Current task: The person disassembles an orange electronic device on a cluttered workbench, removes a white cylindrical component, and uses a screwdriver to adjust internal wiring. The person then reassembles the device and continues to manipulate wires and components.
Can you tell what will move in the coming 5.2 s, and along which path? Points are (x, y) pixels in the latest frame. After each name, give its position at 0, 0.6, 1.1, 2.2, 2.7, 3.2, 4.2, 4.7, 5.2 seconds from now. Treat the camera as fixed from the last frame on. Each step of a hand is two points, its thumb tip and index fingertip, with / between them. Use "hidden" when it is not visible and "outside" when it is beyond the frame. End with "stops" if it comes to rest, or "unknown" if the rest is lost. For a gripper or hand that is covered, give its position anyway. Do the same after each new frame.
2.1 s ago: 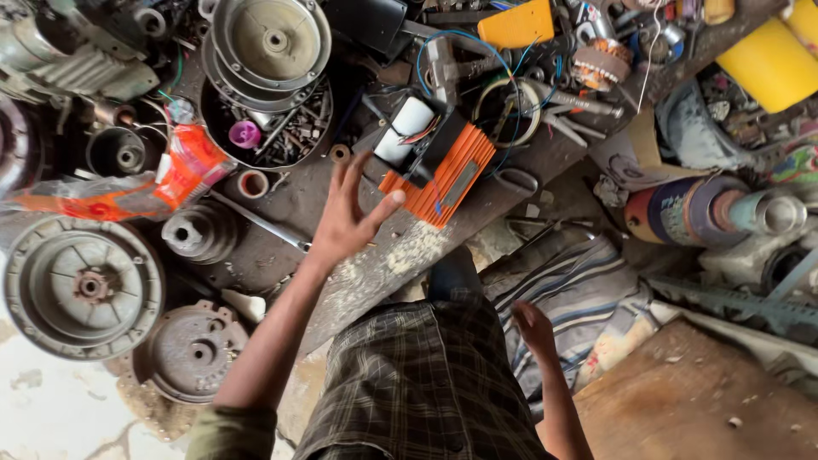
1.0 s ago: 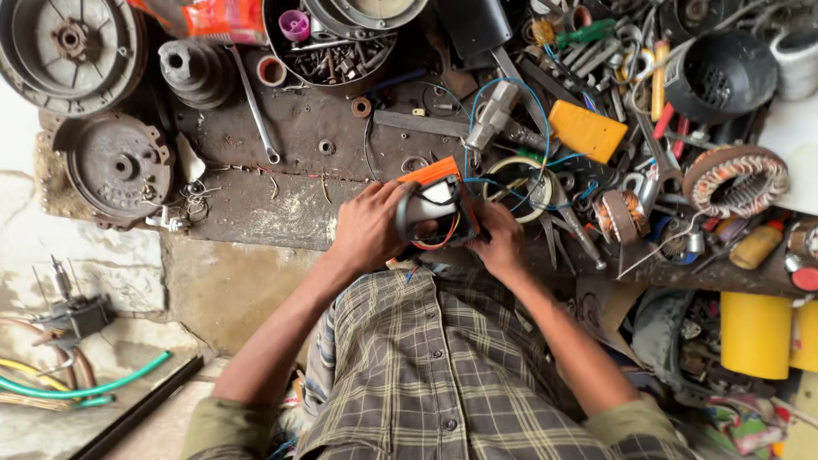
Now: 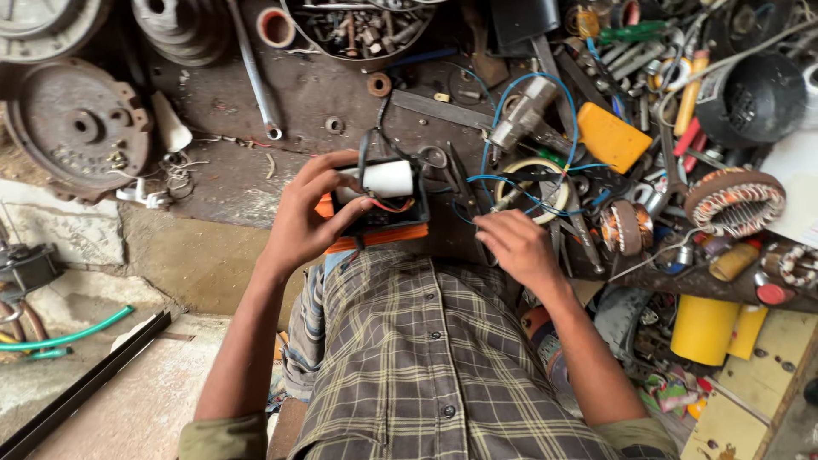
orange finned motor with black terminal box: (377, 212) (376, 206) (376, 206) (332, 207) (362, 211) (349, 211) (368, 232) (389, 195) (353, 211)
white cylindrical capacitor with black lead: (381, 180) (418, 183) (418, 183) (330, 198) (358, 203) (349, 202) (370, 214) (399, 149) (344, 166)
left hand: (370, 206)/(356, 192) (406, 233)/(407, 197) (429, 200)/(434, 201) (282, 168)/(279, 157) (280, 172)/(280, 166) (278, 166)/(282, 163) (291, 195)/(301, 198) (331, 190)/(346, 193) (323, 208)/(319, 182)
right hand: (479, 235)/(480, 219) (429, 285)/(427, 269) (388, 280)/(391, 249) outside unknown

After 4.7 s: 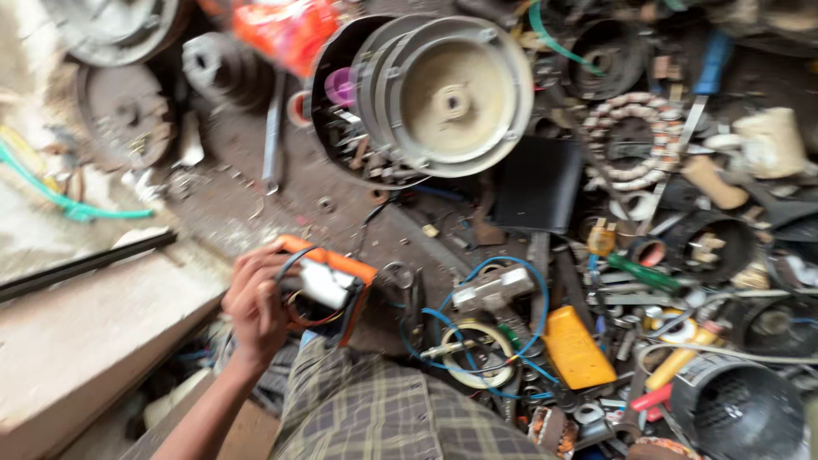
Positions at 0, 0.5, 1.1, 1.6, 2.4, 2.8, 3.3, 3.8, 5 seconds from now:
orange finned motor with black terminal box: (325, 291) (278, 298) (247, 288) (275, 283) (266, 289) (264, 287) (261, 285) (254, 290) (246, 293)
white cylindrical capacitor with black lead: (322, 282) (290, 270) (261, 275) (284, 278) (279, 275) (280, 275) (274, 282) (265, 276) (263, 279)
yellow-handled screwdriver: hidden hidden (256, 309) (301, 306) (268, 326) (261, 323) (258, 320) (260, 322) hidden
left hand: (266, 274)/(292, 270) (258, 280)/(269, 253) (269, 312)/(235, 262) (276, 319)/(268, 291) (278, 316)/(250, 276) (280, 316)/(253, 278) (269, 319)/(260, 293) (262, 318)/(265, 284) (247, 335)/(271, 288)

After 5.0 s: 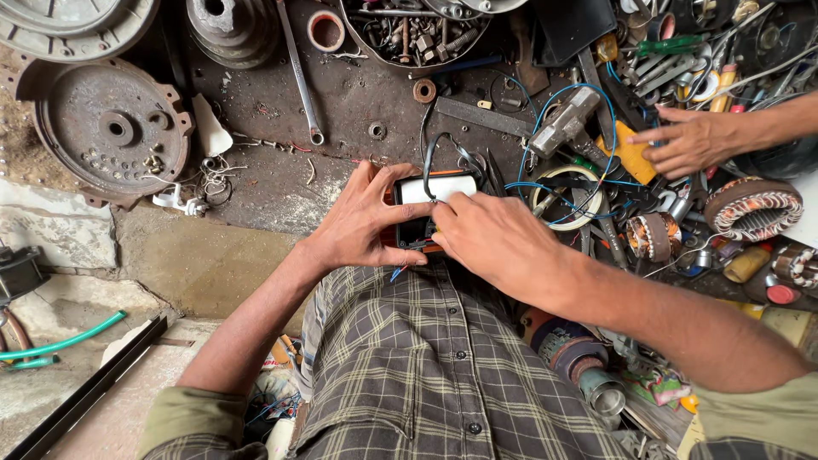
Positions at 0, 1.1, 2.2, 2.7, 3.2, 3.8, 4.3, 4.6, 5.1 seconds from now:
yellow-handled screwdriver: hidden (442, 229) (463, 243) hidden hidden (451, 243) (459, 247) stops
left hand: (425, 265)/(436, 206) (423, 272)/(434, 218) stops
right hand: (446, 243)/(456, 227) (445, 262)/(446, 249) (466, 259)/(460, 249) (452, 259)/(453, 246) (449, 257)/(448, 239) (447, 266)/(448, 237) (469, 267)/(471, 256) (465, 266)/(473, 255) (460, 258)/(470, 257)

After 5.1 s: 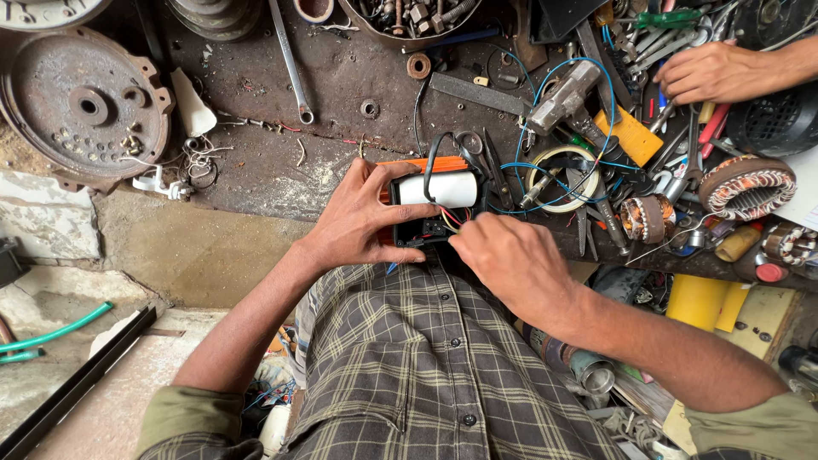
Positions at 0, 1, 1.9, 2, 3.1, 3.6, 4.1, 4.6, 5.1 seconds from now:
orange finned motor with black terminal box: (424, 207) (419, 209) (420, 209) (417, 209) (443, 201) (453, 205) (434, 203) (425, 162) (425, 162)
white cylindrical capacitor with black lead: (437, 190) (435, 191) (426, 189) (429, 192) (448, 185) (453, 175) (451, 185) (436, 121) (436, 115)
yellow-handled screwdriver: (464, 237) (458, 238) (453, 190) (460, 194) (557, 180) (508, 193) (500, 200) (470, 160) (478, 162)
left hand: (425, 265)/(440, 210) (424, 267)/(440, 210) (426, 264)/(418, 199) (427, 264)/(415, 198) (434, 226)/(435, 175) (437, 213)/(462, 174) (440, 174)/(422, 172) (393, 168)/(394, 175) (358, 108)/(368, 122)
right hand: (463, 246)/(474, 245) (461, 260)/(465, 250) (436, 219)/(440, 195) (439, 219)/(446, 199) (569, 191)/(561, 185) (469, 215)/(484, 188) (465, 222)/(469, 199) (440, 182)/(441, 171) (458, 188)/(455, 185)

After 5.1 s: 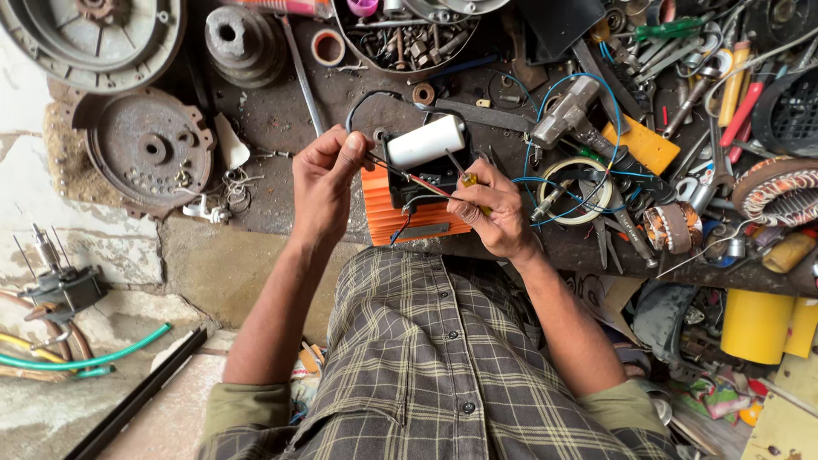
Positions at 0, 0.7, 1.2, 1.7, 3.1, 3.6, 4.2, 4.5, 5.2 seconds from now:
white cylindrical capacitor with black lead: (426, 142) (306, 20) (285, 8) (295, 18) (305, 168) (332, 207) (380, 195) (381, 195) (380, 204)
yellow-handled screwdriver: (469, 183) (491, 197) (493, 186) (498, 164) (409, 166) (369, 179) (421, 208) stops
left hand: (354, 140)/(365, 152) (262, 83)/(273, 107) (179, 107)/(214, 130) (241, 135)/(261, 155) (235, 146)/(252, 149) (256, 124)/(283, 130) (350, 208)/(354, 131) (347, 206)/(361, 145) (341, 207)/(369, 153)
right hand: (451, 208)/(449, 205) (465, 222)/(465, 217) (470, 215)/(468, 191) (474, 183)/(470, 163) (375, 231)/(371, 168) (344, 254)/(360, 180) (375, 243)/(403, 188) (373, 243)/(402, 187) (373, 273)/(405, 198)

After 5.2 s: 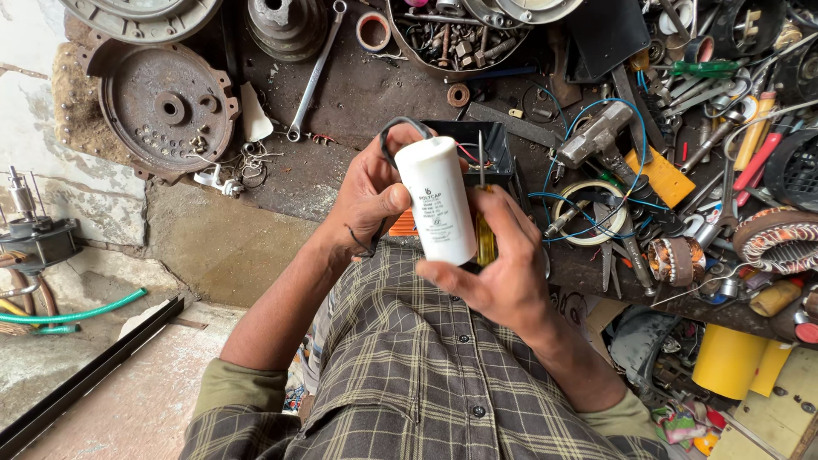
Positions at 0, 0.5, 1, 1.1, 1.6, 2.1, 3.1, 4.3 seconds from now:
white cylindrical capacitor with black lead: (436, 202) (441, 189) (383, 166) (378, 159) (390, 183) (390, 234) outside hidden
yellow-handled screwdriver: (484, 215) (480, 203) (495, 89) (498, 106) (498, 106) hidden hidden hidden
left hand: (406, 199)/(429, 151) (417, 188)/(431, 136) (363, 154)/(352, 138) (355, 155)/(343, 141) (372, 189)/(359, 182) (386, 259)/(400, 258) outside outside
right hand: (421, 269)/(456, 200) (443, 259)/(459, 189) (462, 145)/(473, 130) (409, 190)/(415, 166) (401, 232)/(394, 213) (432, 256)/(425, 246) outside outside

